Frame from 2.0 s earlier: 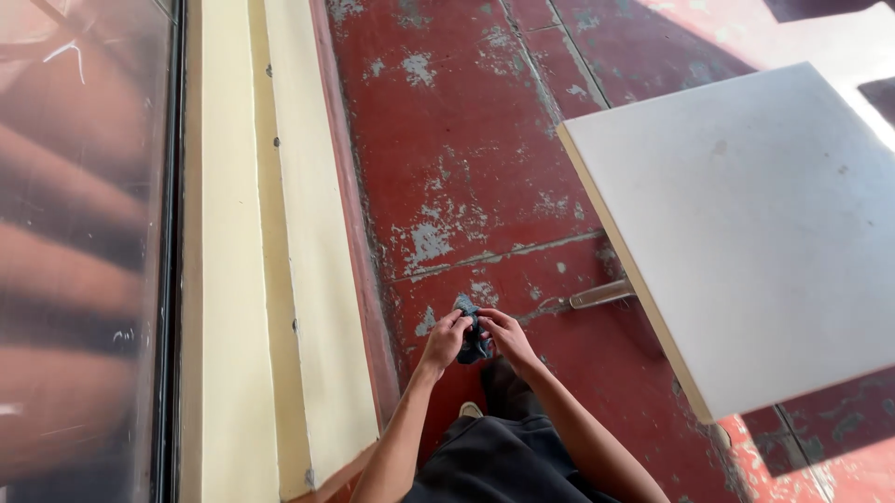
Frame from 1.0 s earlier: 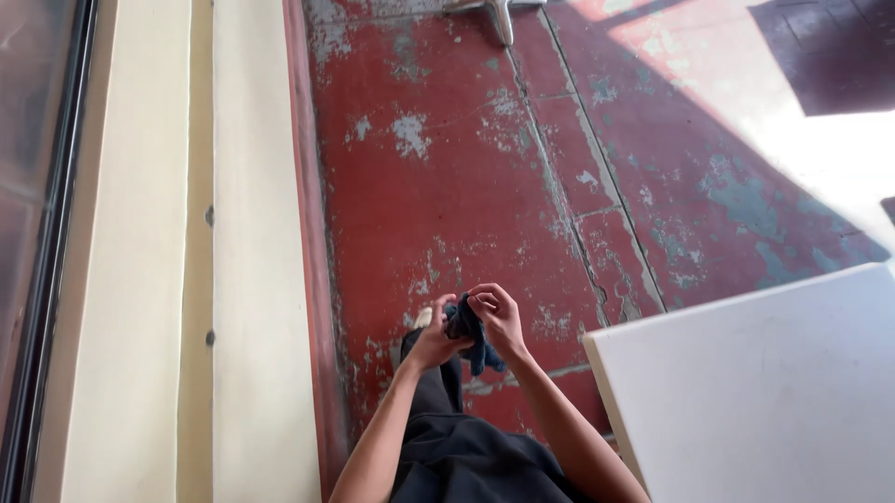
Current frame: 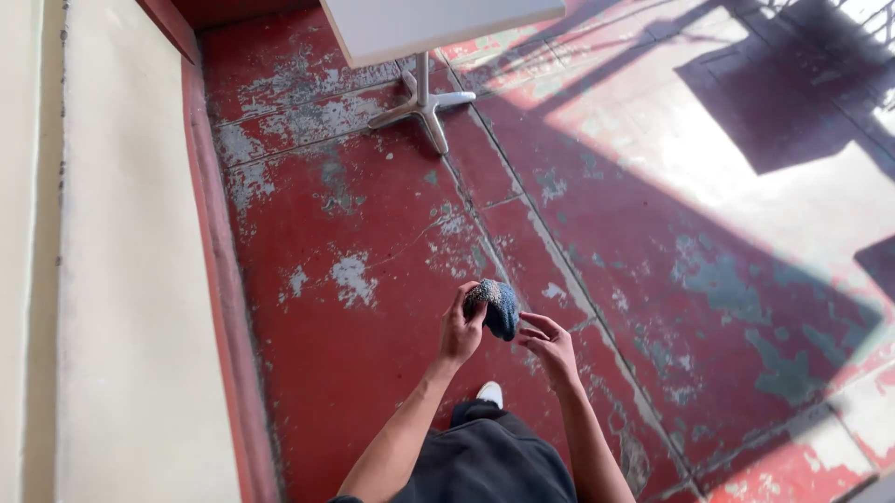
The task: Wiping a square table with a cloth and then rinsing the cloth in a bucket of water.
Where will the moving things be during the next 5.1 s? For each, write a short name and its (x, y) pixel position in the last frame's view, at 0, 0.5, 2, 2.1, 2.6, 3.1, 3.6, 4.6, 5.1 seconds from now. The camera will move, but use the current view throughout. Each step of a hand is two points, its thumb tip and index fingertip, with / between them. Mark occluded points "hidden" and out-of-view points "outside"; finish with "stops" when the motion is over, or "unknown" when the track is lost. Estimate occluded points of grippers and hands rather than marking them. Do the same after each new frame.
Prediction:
dark blue cloth: (495, 306) (509, 187) outside outside outside outside outside outside outside
left hand: (482, 300)/(479, 283) (495, 171)/(493, 163) outside outside outside outside outside outside outside
right hand: (527, 337)/(523, 314) (527, 199)/(525, 200) outside outside outside outside outside outside outside

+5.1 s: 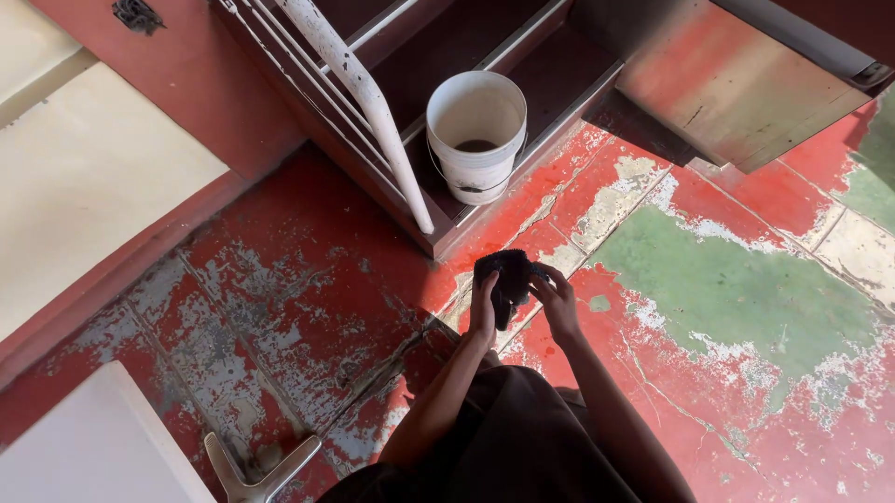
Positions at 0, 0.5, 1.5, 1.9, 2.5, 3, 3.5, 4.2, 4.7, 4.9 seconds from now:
dark blue cloth: (506, 279) (508, 157) (482, 139) (473, 167) (482, 167) (496, 152) (481, 142) stops
left hand: (494, 272)/(502, 266) (491, 157)/(485, 153) (471, 143)/(463, 160) (467, 173)/(460, 182) (463, 162)/(455, 168) (473, 161)/(475, 180) (467, 133)/(471, 138) (478, 163)/(459, 162) (471, 127)/(465, 142) (465, 132)/(464, 145)
right hand: (539, 277)/(535, 265) (538, 151)/(537, 143) (484, 125)/(486, 124) (480, 165)/(477, 163) (489, 188)/(488, 190) (491, 119)/(484, 129) (485, 139)/(479, 149) (502, 133)/(502, 137) (489, 146)/(481, 152) (487, 139)/(477, 148)

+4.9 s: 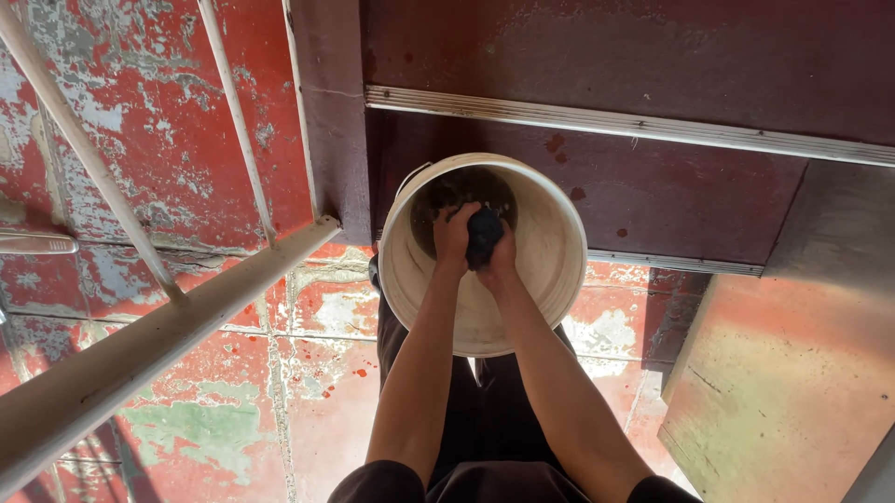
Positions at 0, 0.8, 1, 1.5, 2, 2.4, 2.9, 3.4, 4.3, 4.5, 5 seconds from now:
dark blue cloth: (482, 233) (479, 213) (477, 209) (498, 215) (481, 236) (445, 270) (171, 426) outside outside outside outside
left hand: (473, 202)/(462, 201) (456, 192)/(457, 193) (456, 189)/(459, 190) (478, 198)/(473, 198) (462, 218)/(471, 216) (392, 274)/(395, 297) (95, 483)/(122, 485) outside outside outside outside
right hand: (503, 216)/(481, 208) (475, 199)/(491, 202) (471, 192)/(486, 191) (496, 202)/(514, 201) (487, 221)/(494, 217) (486, 224)/(480, 232) (150, 337)/(180, 345) outside outside outside outside

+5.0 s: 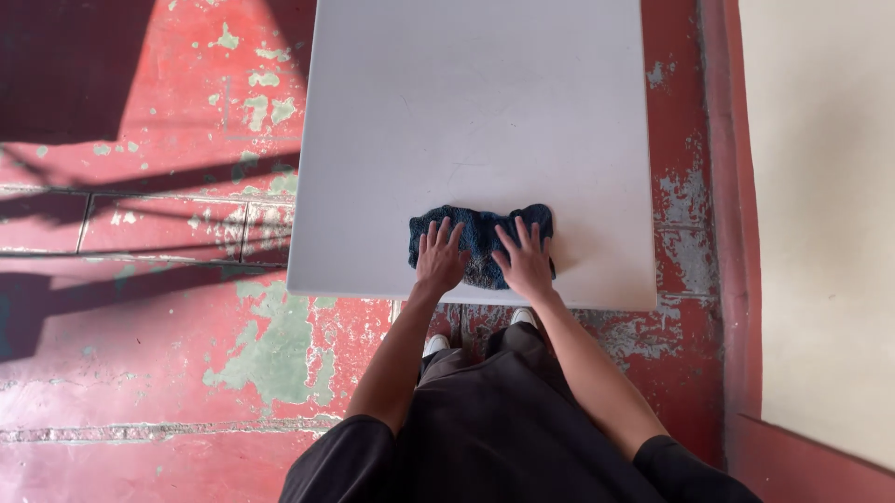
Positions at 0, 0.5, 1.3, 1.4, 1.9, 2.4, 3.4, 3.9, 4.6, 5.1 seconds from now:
dark blue cloth: (481, 245) (589, 242) (586, 258) (544, 255) (395, 264) (497, 272) (605, 221) (606, 140) (640, 237) (598, 228)
left hand: (469, 248)/(460, 222) (593, 270)/(580, 236) (575, 290)/(574, 256) (536, 293)/(534, 255) (391, 307)/(373, 264) (486, 309)/(486, 265) (610, 234)/(594, 205) (621, 149)/(594, 128) (674, 256)/(641, 253) (614, 239)/(575, 248)
right hand: (493, 249)/(499, 223) (605, 271)/(607, 241) (575, 285)/(589, 256) (535, 289)/(543, 257) (407, 305)/(393, 264) (525, 308)/(503, 282) (616, 235)/(631, 212) (619, 150)/(625, 123) (661, 249)/(635, 234) (604, 228)/(579, 209)

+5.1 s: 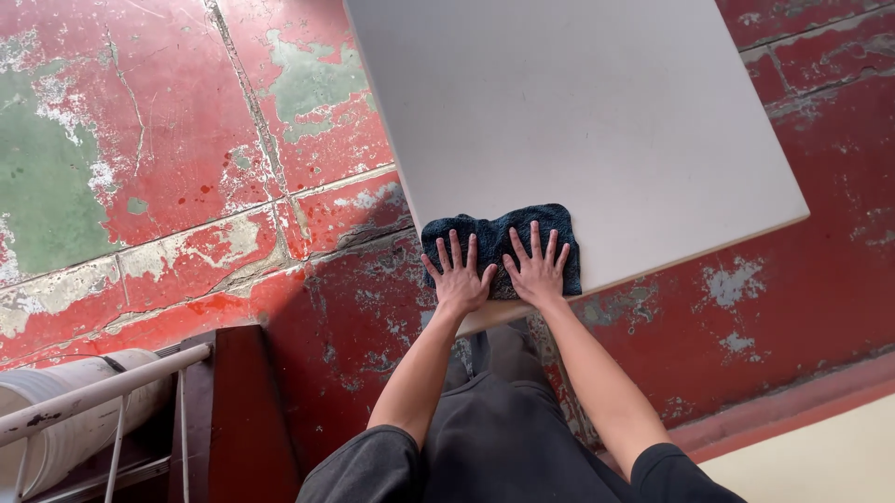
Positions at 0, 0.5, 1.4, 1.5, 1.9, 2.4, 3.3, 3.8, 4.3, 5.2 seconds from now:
dark blue cloth: (499, 251) (480, 107) (507, 194) (508, 219) (505, 278) (551, 271) (621, 213) (559, 129) (527, 61) (621, 194)
left hand: (492, 266)/(470, 236) (478, 116)/(453, 94) (502, 210)/(483, 179) (501, 242)/(481, 214) (505, 305)/(484, 279) (555, 293)/(534, 266) (618, 219)/(578, 211) (555, 133)/(537, 103) (526, 55)/(507, 37) (626, 197)/(590, 201)
right hand: (502, 259)/(512, 228) (486, 113)/(485, 83) (511, 215)/(507, 180) (513, 245)/(508, 208) (519, 318)/(501, 279) (580, 299)/(556, 263) (641, 230)/(622, 199) (563, 152)/(562, 114) (530, 81)/(528, 53) (640, 202)/(617, 186)

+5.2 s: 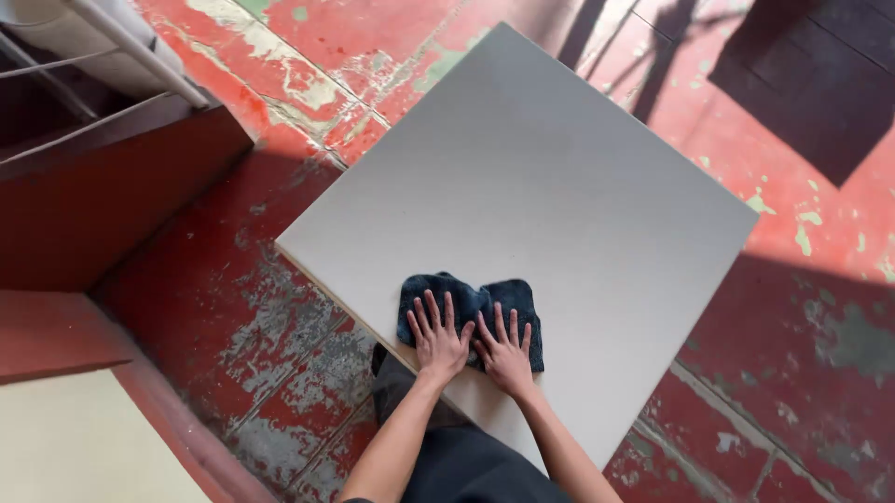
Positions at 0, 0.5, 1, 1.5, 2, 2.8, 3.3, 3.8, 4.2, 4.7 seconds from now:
dark blue cloth: (471, 320) (439, 313) (336, 223) (391, 285) (518, 390) (540, 406) (484, 351) (541, 395) (576, 444) (612, 393)
left hand: (470, 324)/(445, 292) (426, 310)/(386, 302) (312, 221)/(269, 229) (378, 285)/(340, 283) (508, 391)/(471, 383) (533, 415)/(485, 406) (484, 362)/(444, 362) (551, 416)/(517, 407) (588, 489)/(561, 473) (607, 415)/(590, 394)
right hand: (477, 343)/(480, 314) (446, 339)/(444, 304) (339, 248)/(332, 215) (401, 308)/(393, 276) (529, 418)/(523, 381) (542, 427)/(534, 386) (505, 378)/(482, 340) (574, 432)/(546, 395) (614, 487)/(579, 461) (666, 417)/(640, 400)

